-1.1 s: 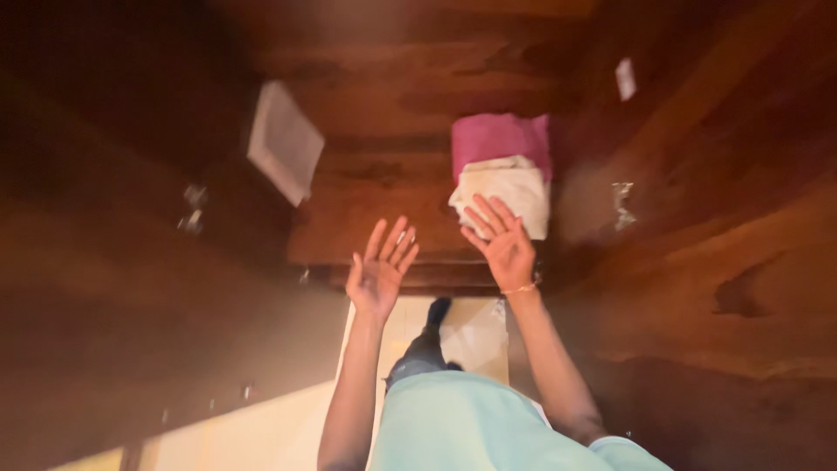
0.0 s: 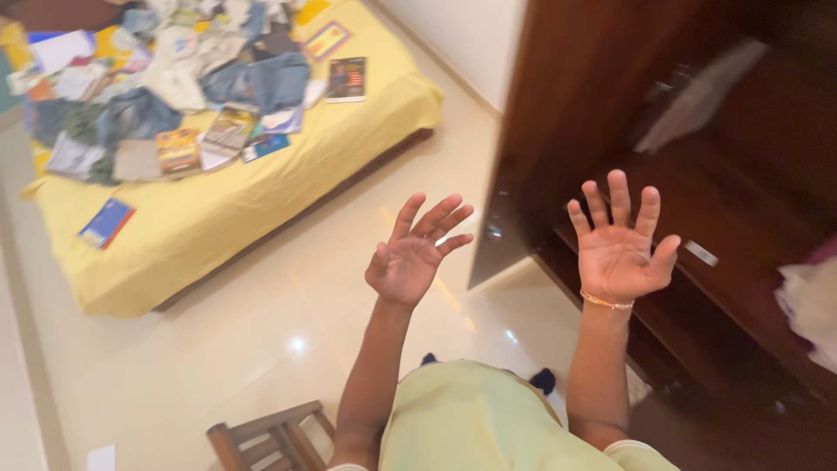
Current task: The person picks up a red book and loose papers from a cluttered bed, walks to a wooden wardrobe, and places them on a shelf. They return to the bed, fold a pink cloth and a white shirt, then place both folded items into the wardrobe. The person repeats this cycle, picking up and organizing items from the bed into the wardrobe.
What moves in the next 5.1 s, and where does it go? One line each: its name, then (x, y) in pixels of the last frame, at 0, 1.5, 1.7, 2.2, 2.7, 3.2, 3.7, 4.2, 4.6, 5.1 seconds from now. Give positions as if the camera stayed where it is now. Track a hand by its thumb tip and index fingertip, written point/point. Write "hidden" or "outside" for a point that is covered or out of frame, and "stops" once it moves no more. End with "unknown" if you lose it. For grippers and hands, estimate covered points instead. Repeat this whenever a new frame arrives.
left hand: (376, 245)/(420, 195) outside outside outside outside outside outside outside outside outside
right hand: (678, 239)/(650, 194) (89, 130)/(67, 126) (23, 149)/(1, 145) outside outside outside outside outside outside outside

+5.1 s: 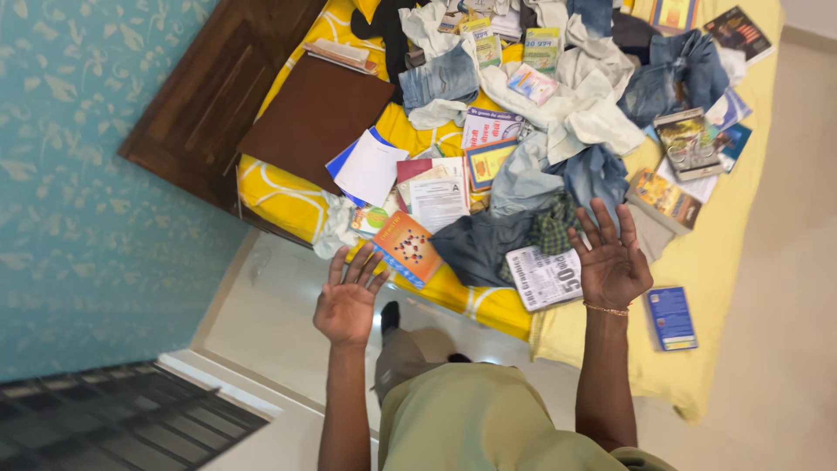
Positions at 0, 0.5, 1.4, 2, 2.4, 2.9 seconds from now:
left hand: (323, 286)/(344, 247) (248, 206)/(279, 183) (292, 159)/(314, 151) (382, 178)/(378, 164) (389, 193)/(384, 172) (376, 188)/(376, 180)
right hand: (637, 245)/(622, 205) (488, 194)/(482, 169) (442, 172)/(448, 162) (451, 201)/(462, 190) (444, 204)/(464, 190) (446, 199)/(456, 197)

